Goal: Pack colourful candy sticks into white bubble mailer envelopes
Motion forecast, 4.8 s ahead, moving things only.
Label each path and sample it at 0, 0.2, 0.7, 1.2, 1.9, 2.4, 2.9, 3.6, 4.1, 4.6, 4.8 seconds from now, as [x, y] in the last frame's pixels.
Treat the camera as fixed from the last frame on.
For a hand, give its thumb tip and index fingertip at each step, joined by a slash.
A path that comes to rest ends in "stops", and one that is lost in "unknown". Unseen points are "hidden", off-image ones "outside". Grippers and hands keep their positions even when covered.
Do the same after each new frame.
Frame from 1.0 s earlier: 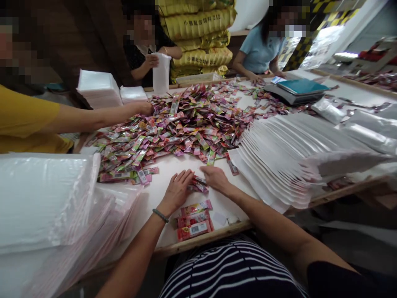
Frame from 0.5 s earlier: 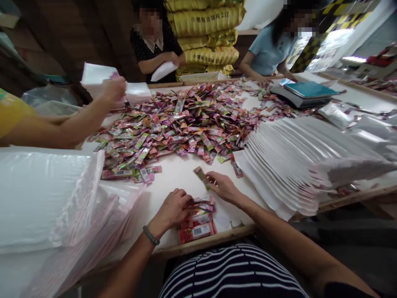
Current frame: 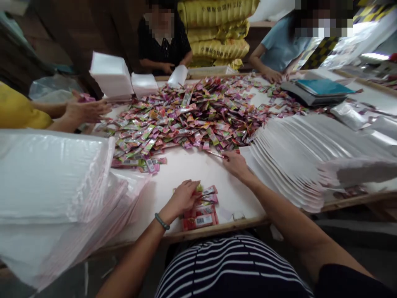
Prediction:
bunch of colourful candy sticks: [202, 210] [203, 209] [199, 214] [191, 208] [192, 214] [225, 168] [209, 189] hidden hidden hidden hidden
white bubble mailer envelope: hidden hidden hidden hidden [25, 189] [188, 174] [202, 185] [197, 171] [206, 170] [212, 168] [209, 171]
white bubble mailer envelope: hidden hidden hidden hidden hidden [146, 176] [175, 176] [173, 182] [169, 189] stops
left hand: [200, 195]/[202, 183] [199, 198]/[194, 181] [198, 223]/[196, 191] [194, 214]/[190, 185] [64, 202]/[72, 193] [200, 193]/[205, 189] [196, 179]/[199, 181] [209, 184]/[210, 187] [212, 147]/[202, 152] unknown
right hand: [224, 161]/[220, 158] [221, 178]/[214, 173] [203, 230]/[192, 200] [196, 222]/[187, 197] [201, 214]/[187, 208] [222, 174]/[222, 175] [213, 190]/[206, 182] [205, 194]/[203, 194] [227, 143]/[222, 151] [225, 149]/[219, 156] [229, 160]/[225, 170]

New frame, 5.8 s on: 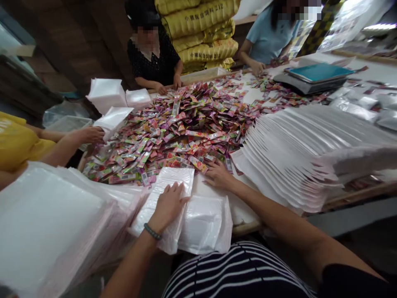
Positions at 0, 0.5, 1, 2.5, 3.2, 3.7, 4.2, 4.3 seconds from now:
white bubble mailer envelope: [164, 207] [158, 223] [163, 229] stops
bunch of colourful candy sticks: hidden hidden [192, 165] [201, 178] [210, 178] [212, 188] [183, 169] [189, 166]
left hand: [186, 195]/[184, 185] [179, 208]/[171, 200] [184, 172]/[178, 173] [194, 176]/[195, 171] [202, 184]/[203, 181] [207, 189]/[205, 187] [190, 161]/[184, 163] [197, 162]/[189, 164]
right hand: [203, 179]/[205, 176] [192, 156]/[188, 150] [205, 159]/[202, 157] [214, 187]/[206, 184] [209, 164]/[208, 161] [217, 169]/[212, 165] [201, 162]/[200, 163] [197, 170]/[194, 170]

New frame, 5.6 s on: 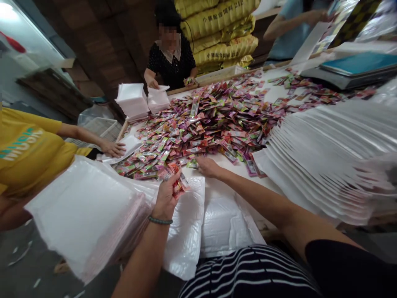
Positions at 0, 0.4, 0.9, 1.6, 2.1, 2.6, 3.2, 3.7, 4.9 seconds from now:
white bubble mailer envelope: [227, 226] [227, 226] [227, 226] [227, 226] [227, 226] [231, 215] [206, 219] [229, 199] [243, 192]
white bubble mailer envelope: [184, 225] [184, 225] [184, 225] [193, 209] [189, 191] [190, 180] stops
bunch of colourful candy sticks: [176, 179] [205, 175] [220, 181] [235, 174] [257, 213] [278, 197] [237, 206] hidden hidden
left hand: [181, 173]/[179, 171] [214, 168]/[209, 170] [228, 193]/[215, 169] [197, 232]/[195, 212] [204, 190]/[200, 181] [234, 212]/[235, 209] [236, 213]/[239, 193] [242, 197]/[248, 173] [229, 208]/[209, 165]
right hand: [200, 168]/[194, 162] [211, 181]/[203, 175] [210, 174]/[206, 171] [237, 182]/[233, 172] [261, 221]/[245, 204] [269, 208]/[262, 192] [239, 205]/[233, 203] [242, 190]/[241, 193] [256, 198]/[247, 207]

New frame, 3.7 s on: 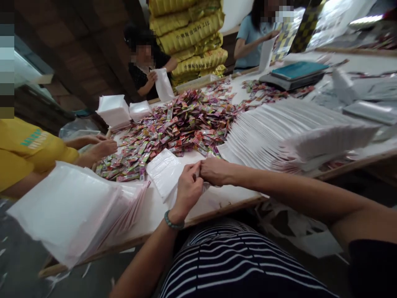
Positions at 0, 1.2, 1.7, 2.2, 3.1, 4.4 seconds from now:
white bubble mailer envelope: [192, 184] [188, 173] [213, 168] [195, 172] [197, 182] [201, 198]
left hand: [198, 178]/[203, 161] [183, 185]/[170, 157] [204, 191]/[202, 167] [195, 195]/[189, 177] [177, 164]/[181, 162] [185, 165]/[186, 165]
right hand: [203, 175]/[204, 178] [198, 174]/[195, 182] [197, 192]/[195, 178] [201, 181]/[196, 173] [203, 162]/[207, 162] [252, 206]/[258, 212]

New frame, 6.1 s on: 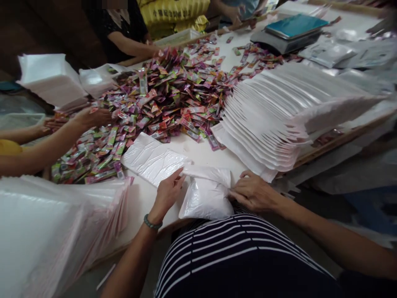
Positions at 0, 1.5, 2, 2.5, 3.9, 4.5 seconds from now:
white bubble mailer envelope: [207, 193] [218, 179] hidden hidden hidden hidden
white bubble mailer envelope: [153, 162] [153, 162] [153, 162] [155, 163] [146, 175] [146, 175]
bunch of colourful candy sticks: hidden hidden hidden hidden [197, 177] [205, 187]
right hand: [231, 189]/[231, 193] [207, 161]/[205, 153] unknown

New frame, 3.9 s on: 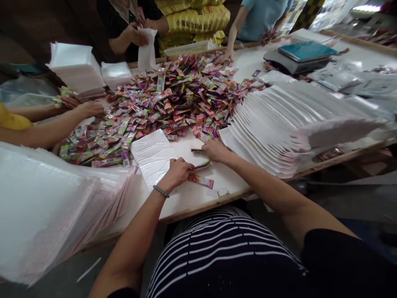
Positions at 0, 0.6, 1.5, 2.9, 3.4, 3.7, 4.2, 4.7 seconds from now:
bunch of colourful candy sticks: [200, 175] [206, 185] [202, 190] [202, 190] [198, 183] [198, 175] [196, 171] [208, 157]
left hand: [192, 170]/[193, 172] [204, 189]/[201, 172] [183, 154]/[183, 147] [197, 171]/[202, 165] [192, 190]/[196, 184] [160, 197]/[167, 178] [163, 192]/[168, 179] [161, 156]/[164, 160]
right hand: [204, 151]/[204, 152] [206, 144]/[209, 135] [213, 164]/[206, 161] [200, 160]/[201, 153] [203, 199]/[195, 175] [206, 180]/[195, 167] [208, 172]/[197, 163] [213, 165]/[208, 152]

